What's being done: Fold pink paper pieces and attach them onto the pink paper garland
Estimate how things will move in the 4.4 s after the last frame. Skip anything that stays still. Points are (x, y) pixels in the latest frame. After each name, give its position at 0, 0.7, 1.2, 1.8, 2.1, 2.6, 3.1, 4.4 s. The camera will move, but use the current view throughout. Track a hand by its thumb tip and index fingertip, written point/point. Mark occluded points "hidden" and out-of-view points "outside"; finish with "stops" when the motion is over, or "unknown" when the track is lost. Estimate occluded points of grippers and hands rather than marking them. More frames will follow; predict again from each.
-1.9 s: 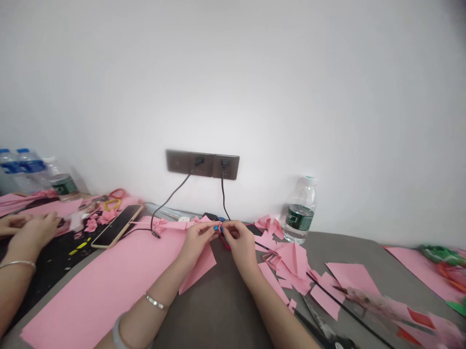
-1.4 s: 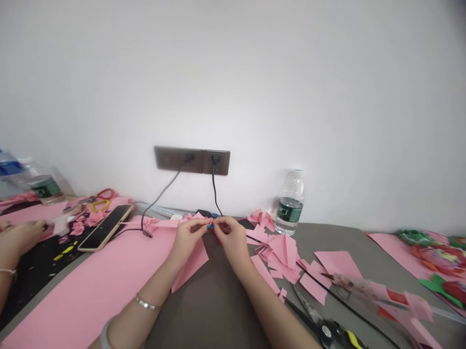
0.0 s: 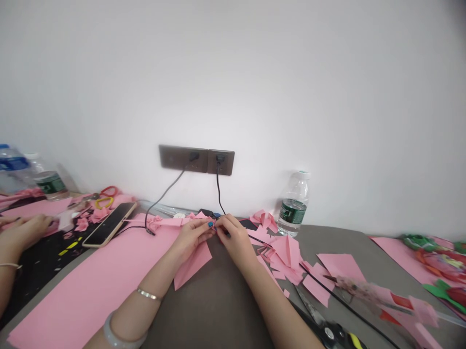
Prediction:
right hand: (220, 226)/(213, 230) (220, 229)/(215, 230) (219, 227)/(213, 231) (217, 221)/(218, 223) (218, 223)/(217, 224) (221, 228)/(216, 230) (219, 228)/(215, 229) (215, 224)/(215, 218)

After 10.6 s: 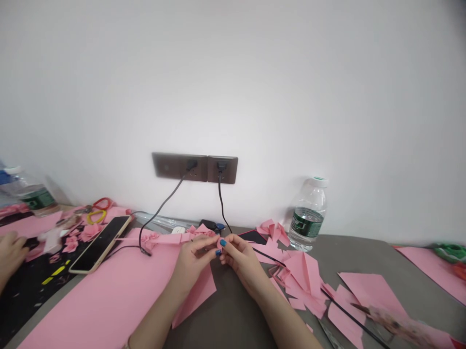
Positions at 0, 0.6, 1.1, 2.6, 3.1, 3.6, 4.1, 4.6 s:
right hand: (221, 240)/(225, 246) (221, 239)/(226, 250) (225, 243)/(221, 244) stops

